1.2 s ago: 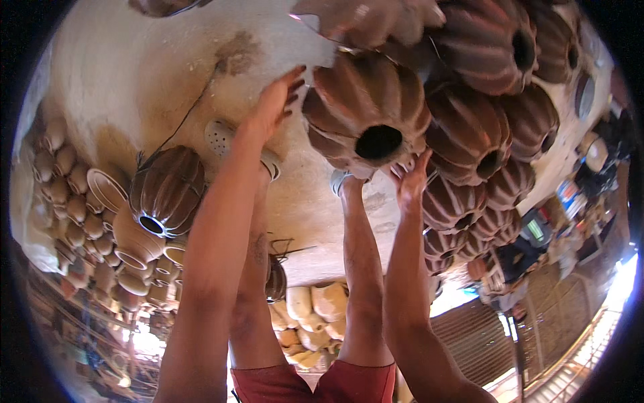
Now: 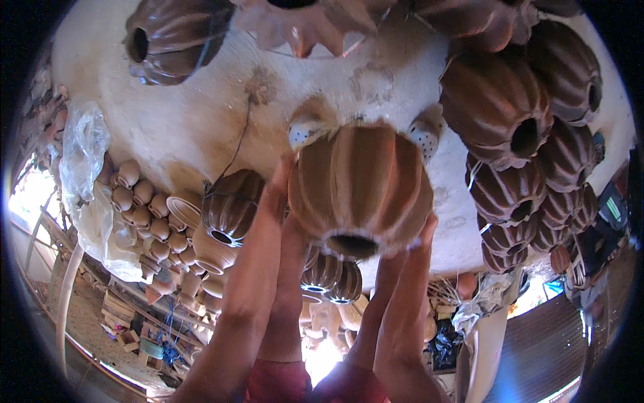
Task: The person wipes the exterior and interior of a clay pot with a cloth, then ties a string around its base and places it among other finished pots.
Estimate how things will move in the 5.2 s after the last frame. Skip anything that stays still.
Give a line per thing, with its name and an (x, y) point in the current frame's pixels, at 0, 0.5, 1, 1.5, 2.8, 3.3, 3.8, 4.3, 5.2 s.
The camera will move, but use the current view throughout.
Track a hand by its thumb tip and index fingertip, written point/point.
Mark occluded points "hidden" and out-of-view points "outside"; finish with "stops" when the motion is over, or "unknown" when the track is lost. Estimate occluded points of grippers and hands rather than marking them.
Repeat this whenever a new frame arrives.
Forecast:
ribbed brown clay pot tied with string: (359, 191) (325, 370) outside outside (474, 381) (547, 359) hidden hidden hidden
left hand: (289, 145)/(309, 145) (225, 314)/(255, 306) unknown
right hand: (426, 195)/(413, 179) (424, 371)/(417, 342) outside outside (460, 385)/(465, 378) (547, 362)/(552, 353) unknown

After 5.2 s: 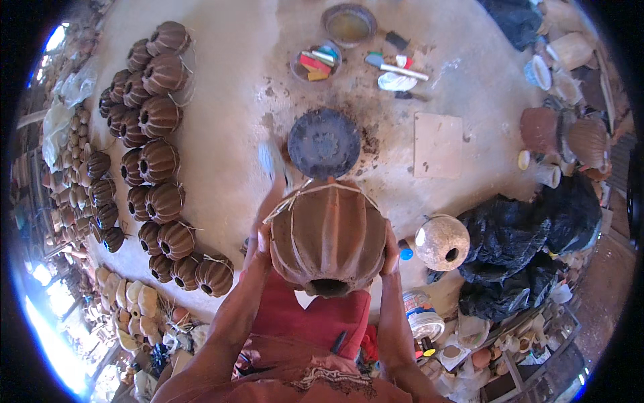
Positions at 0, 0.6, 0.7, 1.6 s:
ribbed brown clay pot tied with string: (328, 238) (323, 174) (323, 172) (322, 163)
left hand: (264, 221)/(275, 217) (281, 166)/(290, 166) (281, 166)/(290, 167) (287, 158)/(302, 163)
right hand: (384, 230)/(372, 214) (364, 166)/(360, 165) (362, 162)/(358, 160) (358, 150)/(351, 150)

